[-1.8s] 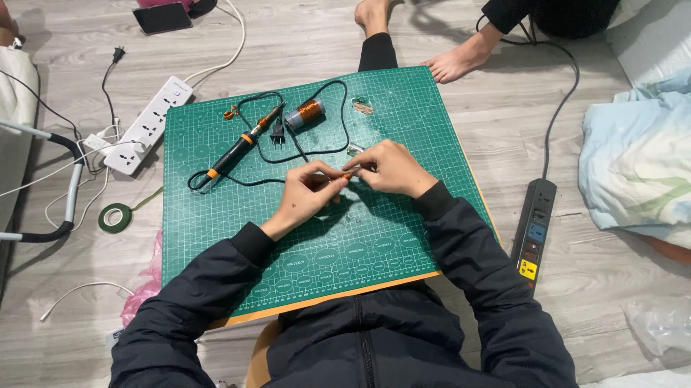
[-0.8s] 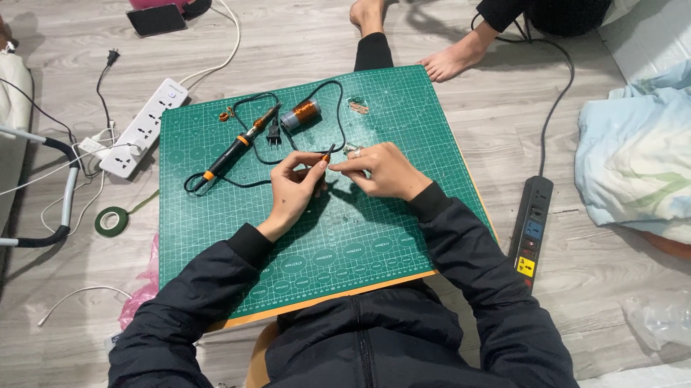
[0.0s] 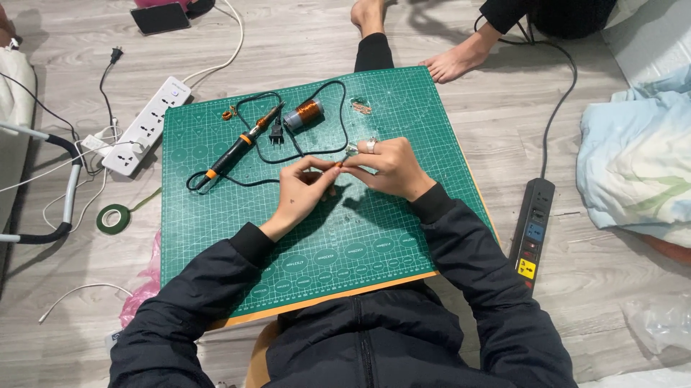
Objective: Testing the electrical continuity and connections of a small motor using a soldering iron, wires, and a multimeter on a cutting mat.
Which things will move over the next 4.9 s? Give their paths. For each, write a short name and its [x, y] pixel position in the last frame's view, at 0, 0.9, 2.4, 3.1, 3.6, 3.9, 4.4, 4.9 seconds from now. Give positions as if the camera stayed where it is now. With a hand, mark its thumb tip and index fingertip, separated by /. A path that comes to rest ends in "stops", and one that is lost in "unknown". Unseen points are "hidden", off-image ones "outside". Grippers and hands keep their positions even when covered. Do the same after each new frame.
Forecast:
brown-handled tool wound with copper wire: [318, 177] [330, 193] [330, 196] [321, 181] [320, 181] [320, 182] [330, 192] [329, 189]
left hand: [335, 171]/[335, 164] [350, 195]/[344, 169] [350, 200]/[348, 172] [338, 172]/[336, 167] [333, 169]/[331, 163] [337, 174]/[336, 167] [349, 195]/[343, 171] [348, 188]/[346, 181]
right hand: [342, 162]/[347, 165] [345, 162]/[353, 164] [349, 166]/[354, 170] [346, 160]/[355, 166] [359, 167]/[347, 174] [359, 181]/[344, 182] [347, 173]/[356, 171] [345, 164]/[352, 168]

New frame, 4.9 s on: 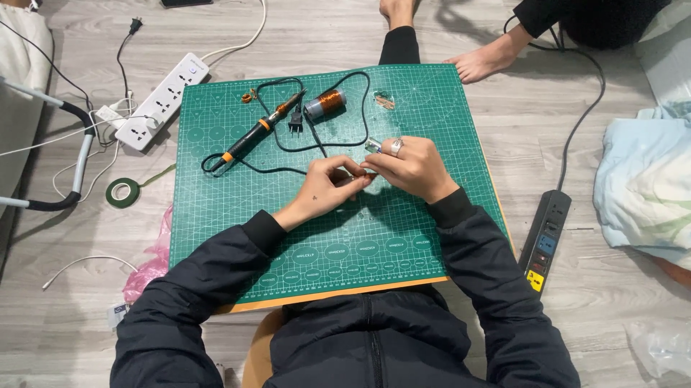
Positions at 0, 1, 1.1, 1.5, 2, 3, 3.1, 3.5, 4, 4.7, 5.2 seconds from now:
brown-handled tool wound with copper wire: [345, 180] [347, 189] [347, 186] [343, 179] [326, 163] [346, 186] [346, 185] [342, 182] [329, 163] [338, 179] [347, 187]
left hand: [365, 181]/[363, 174] [365, 193]/[365, 182] [366, 189]/[360, 166] [361, 176]/[361, 172] [338, 152]/[337, 144] [366, 188]/[367, 166] [365, 188]/[369, 170] [365, 181]/[365, 174] [343, 154]/[344, 147] [358, 184]/[358, 172] [366, 194]/[366, 178]
right hand: [364, 156]/[372, 161] [361, 173]/[385, 165] [359, 171]/[389, 160] [362, 159]/[387, 161] [367, 158]/[369, 162] [366, 158]/[379, 157] [369, 158]/[382, 156] [364, 159]/[378, 159] [365, 151]/[369, 157] [362, 164]/[367, 164] [361, 163]/[380, 160]

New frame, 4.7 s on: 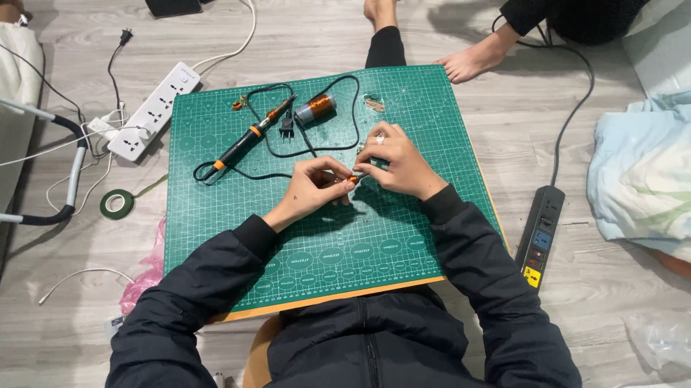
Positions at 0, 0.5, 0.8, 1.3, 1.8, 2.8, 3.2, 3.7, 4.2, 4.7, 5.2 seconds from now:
brown-handled tool wound with copper wire: [331, 181] [340, 189] [338, 185] [320, 168] [332, 189] [339, 190] [337, 188] [325, 172] [324, 168] [317, 173] [295, 167]
left hand: [351, 185]/[350, 174] [359, 195]/[359, 180] [360, 189]/[359, 185] [335, 158]/[336, 152] [354, 191]/[354, 183] [362, 194]/[362, 183] [358, 186]/[359, 180] [344, 163]/[340, 160] [323, 150]/[321, 145] [304, 137]/[323, 135] [275, 131]/[288, 133]
right hand: [355, 165]/[359, 165] [353, 164]/[372, 161] [355, 165]/[374, 162] [356, 168]/[351, 168] [358, 172]/[360, 170] [351, 174]/[374, 170] [353, 172]/[376, 169] [358, 168]/[356, 169] [357, 163]/[352, 165] [359, 162]/[368, 173] [356, 169]/[357, 174]

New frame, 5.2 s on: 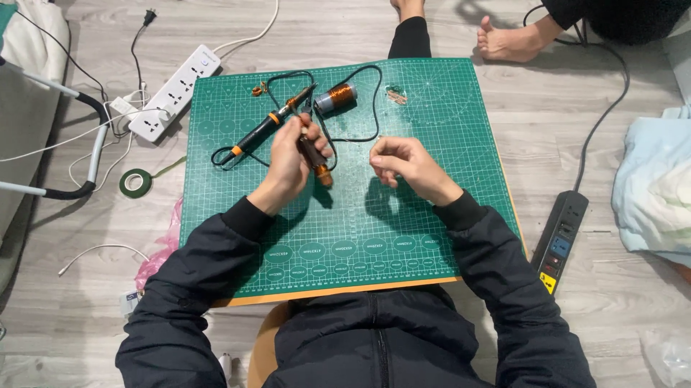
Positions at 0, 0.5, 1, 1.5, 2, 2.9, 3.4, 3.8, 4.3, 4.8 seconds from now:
brown-handled tool wound with copper wire: [311, 154] [281, 135] [290, 139] [273, 127] [236, 114] [200, 95] [215, 109] [265, 145] [294, 164] [299, 166]
left hand: [293, 115]/[306, 118] [254, 96]/[269, 97] [271, 99]/[286, 101] [253, 93]/[267, 95] [195, 94]/[211, 90] [158, 67]/[177, 68] [179, 77]/[193, 76] [255, 99]/[265, 104] [292, 128]/[302, 136] [292, 127]/[304, 134]
right hand: [374, 159]/[374, 164] [397, 130]/[386, 123] [416, 110]/[426, 127] [430, 100]/[440, 121] [428, 107]/[430, 129] [460, 125]/[457, 138] [464, 106]/[465, 123] [483, 83]/[484, 95] [483, 103]/[485, 115] [513, 98]/[506, 112]

